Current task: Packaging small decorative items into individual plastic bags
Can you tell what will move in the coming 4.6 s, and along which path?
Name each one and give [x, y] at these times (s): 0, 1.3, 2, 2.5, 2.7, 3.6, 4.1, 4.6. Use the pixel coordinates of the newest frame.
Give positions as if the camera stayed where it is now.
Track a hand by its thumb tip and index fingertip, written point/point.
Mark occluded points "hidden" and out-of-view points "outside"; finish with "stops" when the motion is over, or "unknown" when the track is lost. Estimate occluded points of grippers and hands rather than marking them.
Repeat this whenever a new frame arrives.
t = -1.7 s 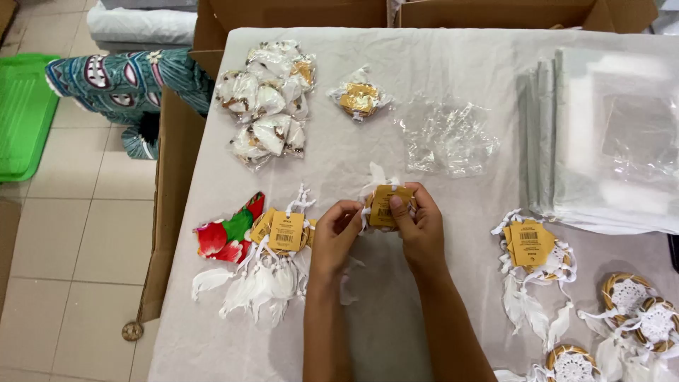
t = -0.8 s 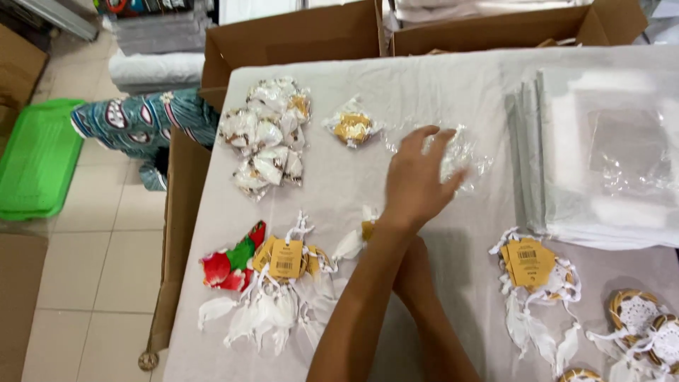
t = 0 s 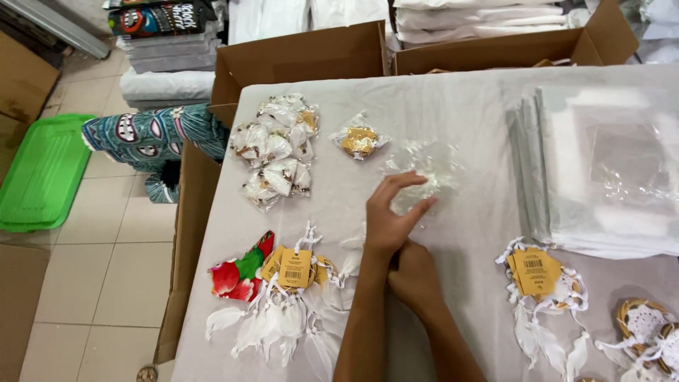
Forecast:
dreamcatcher bundle with yellow tags and white feathers: hidden [414, 240] [454, 225] [395, 242] [408, 236] [417, 240] [414, 252] [463, 239]
small clear plastic bag: [422, 178] [407, 200] [338, 182] [384, 209] [385, 200] [382, 199] [361, 201] [321, 188]
small clear plastic bag: [429, 172] [412, 195] [476, 184] [444, 173] stops
left hand: [436, 202]/[425, 180] [397, 200]/[394, 193] [328, 186]/[338, 184] [391, 207]/[389, 203] [388, 209]/[384, 202] [385, 204]/[384, 202] [360, 207]/[358, 209] [299, 194]/[307, 188]
right hand: [396, 269]/[388, 261] [415, 228]/[421, 219] [457, 214]/[475, 209] [386, 238]/[396, 226] [402, 228]/[409, 218] [420, 229]/[421, 216] [415, 248]/[417, 236] [480, 238]/[475, 217]

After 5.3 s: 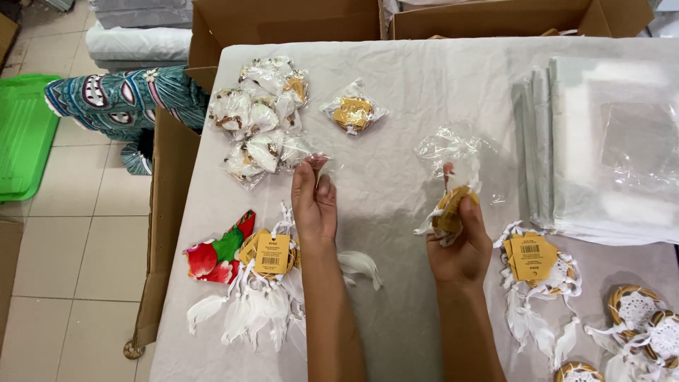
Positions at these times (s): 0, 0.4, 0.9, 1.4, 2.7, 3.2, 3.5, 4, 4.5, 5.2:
dreamcatcher bundle with yellow tags and white feathers: [453, 212] [434, 221] [429, 220] [429, 219] [404, 270] stops
small clear plastic bag: [310, 157] [317, 153] [348, 188] [356, 182] [352, 194] [375, 213] [384, 219] [387, 221] [383, 225] [377, 226]
left hand: [303, 165]/[311, 159] [321, 165]/[323, 164] [344, 165]/[336, 161] [347, 170]/[337, 152] [347, 169]/[343, 167] [369, 192]/[375, 185] [372, 196]/[367, 181] [376, 198]/[378, 187] [363, 202]/[372, 199] [356, 199]/[372, 199]
right hand: [467, 198]/[464, 193] [429, 197]/[424, 192] [430, 210]/[424, 202] [431, 207]/[426, 199] [391, 208]/[405, 191] [400, 204]/[408, 195] [411, 203]/[414, 196] [415, 203]/[420, 195] [407, 207]/[403, 204] [409, 207]/[388, 210]

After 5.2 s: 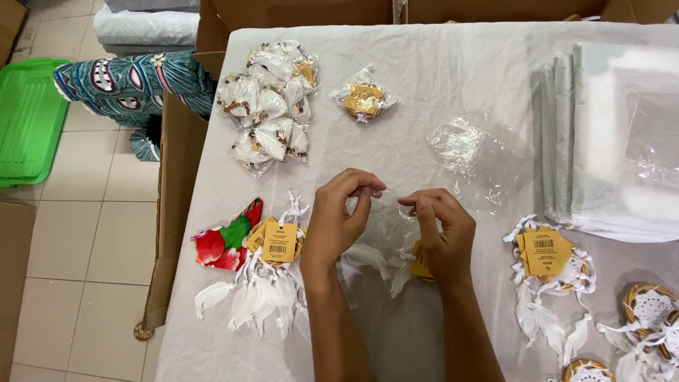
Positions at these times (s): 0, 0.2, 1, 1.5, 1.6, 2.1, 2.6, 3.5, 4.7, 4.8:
small clear plastic bag: [388, 218] [388, 216] [390, 210] [387, 211] [386, 210] [387, 196] [386, 205] [378, 206] stops
left hand: [367, 189]/[384, 189] [371, 189]/[387, 186] [381, 186]/[394, 181] [374, 182]/[392, 176] [375, 184]/[393, 177] [384, 223]/[389, 156] [382, 223]/[387, 183] [388, 219]/[365, 185] [374, 210]/[361, 180] [374, 209]/[361, 179]
right hand: [421, 198]/[400, 201] [409, 199]/[401, 197] [405, 210]/[387, 189] [398, 203]/[389, 203] [397, 206]/[389, 202] [405, 205]/[402, 186] [392, 206]/[397, 202] [383, 211]/[377, 209] [423, 270]/[423, 240] [425, 273]/[424, 249]

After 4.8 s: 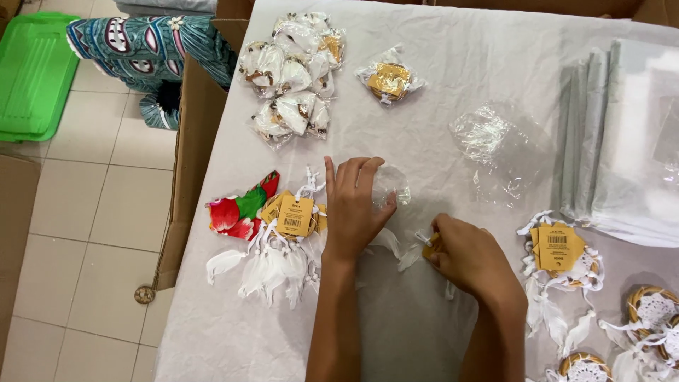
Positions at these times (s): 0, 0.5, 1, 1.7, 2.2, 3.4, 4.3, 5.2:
dreamcatcher bundle with yellow tags and white feathers: [435, 248] [470, 202] [486, 195] [435, 203] [442, 197] [443, 182] [417, 193] [403, 194]
small clear plastic bag: [390, 189] [407, 193] [399, 196] [405, 195] [402, 197] [395, 201] [397, 226] [397, 226]
left hand: [391, 192]/[382, 160] [397, 199]/[392, 163] [399, 200]/[399, 171] [402, 214]/[404, 180] [400, 213]/[400, 173] [410, 220]/[388, 167] [392, 185]/[389, 166] [376, 171]/[368, 164]
right hand: [434, 261]/[435, 237] [467, 193]/[485, 182] [489, 186]/[523, 175] [444, 197]/[444, 177] [447, 190]/[464, 167] [461, 186]/[472, 175] [434, 193]/[450, 172] [422, 196]/[439, 173]

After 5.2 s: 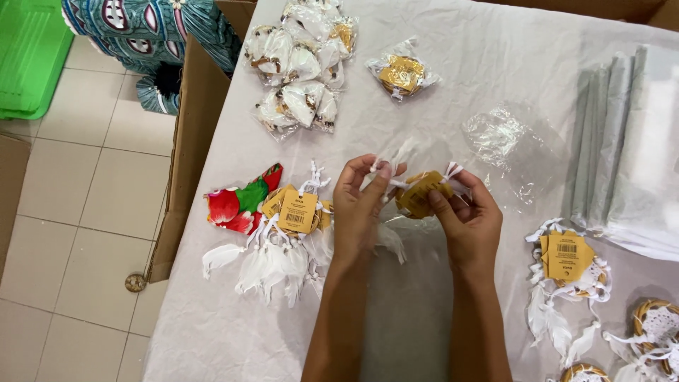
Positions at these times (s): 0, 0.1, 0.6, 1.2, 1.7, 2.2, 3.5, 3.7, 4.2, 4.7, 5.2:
dreamcatcher bundle with yellow tags and white feathers: [424, 194] [426, 194] [431, 205] [424, 202] [417, 214] [443, 202] [439, 209] [455, 197] [451, 184] [446, 187] [437, 196]
left hand: [387, 168]/[378, 159] [386, 167]/[379, 159] [407, 193]/[405, 174] [421, 195]/[423, 194] [417, 205]/[422, 205] [382, 174]/[396, 176] [402, 206]/[409, 205] [410, 240]/[413, 223] [407, 182]/[405, 176] [417, 193]/[419, 179] [418, 201]/[422, 190]
right hand: [431, 195]/[450, 173] [436, 195]/[453, 173] [432, 200]/[441, 180] [420, 193]/[468, 174] [416, 208]/[417, 173] [451, 195]/[465, 184] [447, 201]/[459, 185] [468, 190]/[485, 162] [469, 185]/[470, 174] [462, 184]/[457, 177] [448, 189]/[454, 171]

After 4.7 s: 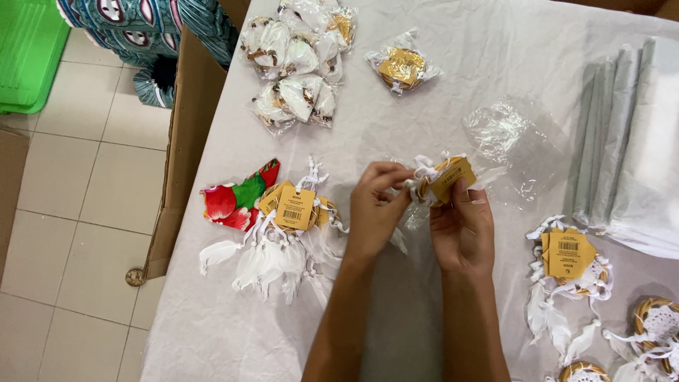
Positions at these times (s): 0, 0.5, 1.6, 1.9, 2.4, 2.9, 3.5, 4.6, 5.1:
dreamcatcher bundle with yellow tags and white feathers: [445, 180] [435, 190] [470, 181] [461, 180] [456, 182] [436, 191] [429, 195] [424, 192] [423, 192]
small clear plastic bag: [414, 212] [414, 212] [395, 174] [402, 175] [411, 188] stops
left hand: [415, 187]/[417, 173] [416, 196]/[420, 184] [393, 203]/[392, 148] [418, 209]/[403, 143] [428, 216]/[413, 156] [423, 224]/[409, 162] [416, 227]/[412, 167] [412, 205]/[402, 165] [413, 208]/[412, 167]
right hand: [461, 178]/[456, 170] [447, 183]/[453, 165] [486, 179]/[511, 172] [477, 177]/[501, 168] [470, 179]/[490, 173] [449, 188]/[470, 178] [433, 193]/[455, 177] [427, 190]/[427, 176] [425, 190]/[439, 180]

